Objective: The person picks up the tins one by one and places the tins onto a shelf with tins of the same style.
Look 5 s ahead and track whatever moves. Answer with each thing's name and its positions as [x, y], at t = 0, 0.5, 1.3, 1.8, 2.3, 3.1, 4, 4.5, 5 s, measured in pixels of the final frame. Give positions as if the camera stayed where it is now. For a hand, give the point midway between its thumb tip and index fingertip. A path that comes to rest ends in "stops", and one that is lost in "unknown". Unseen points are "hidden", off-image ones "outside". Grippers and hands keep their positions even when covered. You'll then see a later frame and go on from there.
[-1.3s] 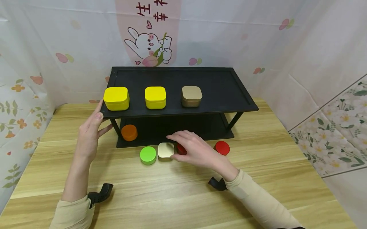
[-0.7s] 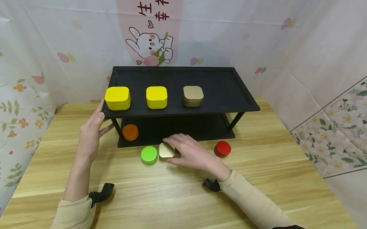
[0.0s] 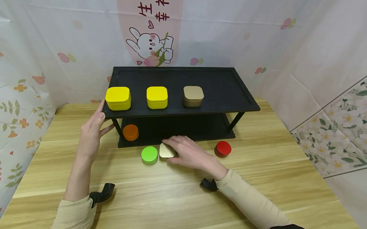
gold square tin: [167, 151] [167, 151] [173, 148] [182, 147] [191, 144] [211, 134] [220, 121] [227, 107] [229, 100]
right hand: [166, 152] [166, 151] [172, 150] [181, 148] [191, 145] [211, 136] [221, 122] [228, 108] [230, 100]

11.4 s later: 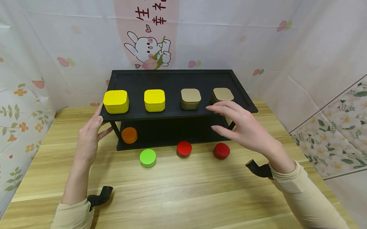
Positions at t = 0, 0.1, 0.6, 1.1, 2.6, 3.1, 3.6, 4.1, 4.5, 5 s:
green round tin: [148, 158] [148, 158] [148, 158] [148, 158] [148, 158] [148, 158] [148, 157] [149, 153] [151, 146] [153, 139]
right hand: [213, 121] [211, 122] [196, 132] [183, 139] [149, 156] [146, 158] [146, 157] [147, 153] [149, 146] [151, 139]

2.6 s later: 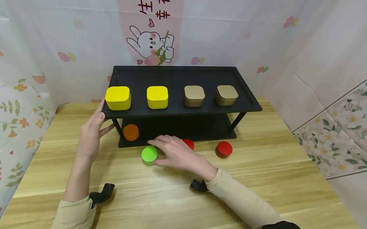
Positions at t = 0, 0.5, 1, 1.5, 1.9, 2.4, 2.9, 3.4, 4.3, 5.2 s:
green round tin: [150, 155] [150, 156] [150, 155] [151, 151] [153, 144] [156, 137] [156, 133] [156, 132] stops
right hand: [151, 153] [148, 155] [148, 155] [149, 151] [151, 144] [154, 137] [154, 133] [155, 130] [155, 129] [160, 128]

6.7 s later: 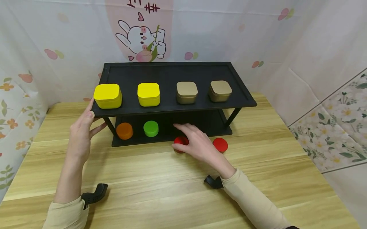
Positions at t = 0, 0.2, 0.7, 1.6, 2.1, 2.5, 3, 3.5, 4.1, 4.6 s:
red round tin: [181, 144] [181, 144] [181, 144] [181, 144] [182, 144] [183, 142] [185, 137] [186, 132] [185, 128] [184, 126]
right hand: [174, 136] [176, 138] [180, 142] [181, 144] [183, 144] [184, 142] [185, 137] [186, 131] [185, 126] [184, 125]

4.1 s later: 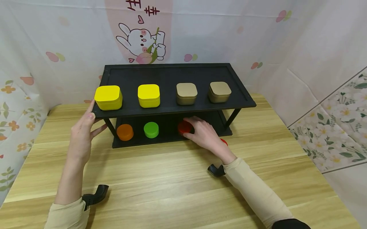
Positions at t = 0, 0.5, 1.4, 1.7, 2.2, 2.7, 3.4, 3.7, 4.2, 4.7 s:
right hand: [185, 127] [184, 126] [184, 125] [186, 125] [193, 127] [200, 128] [212, 132] [216, 134] [219, 138] [220, 143]

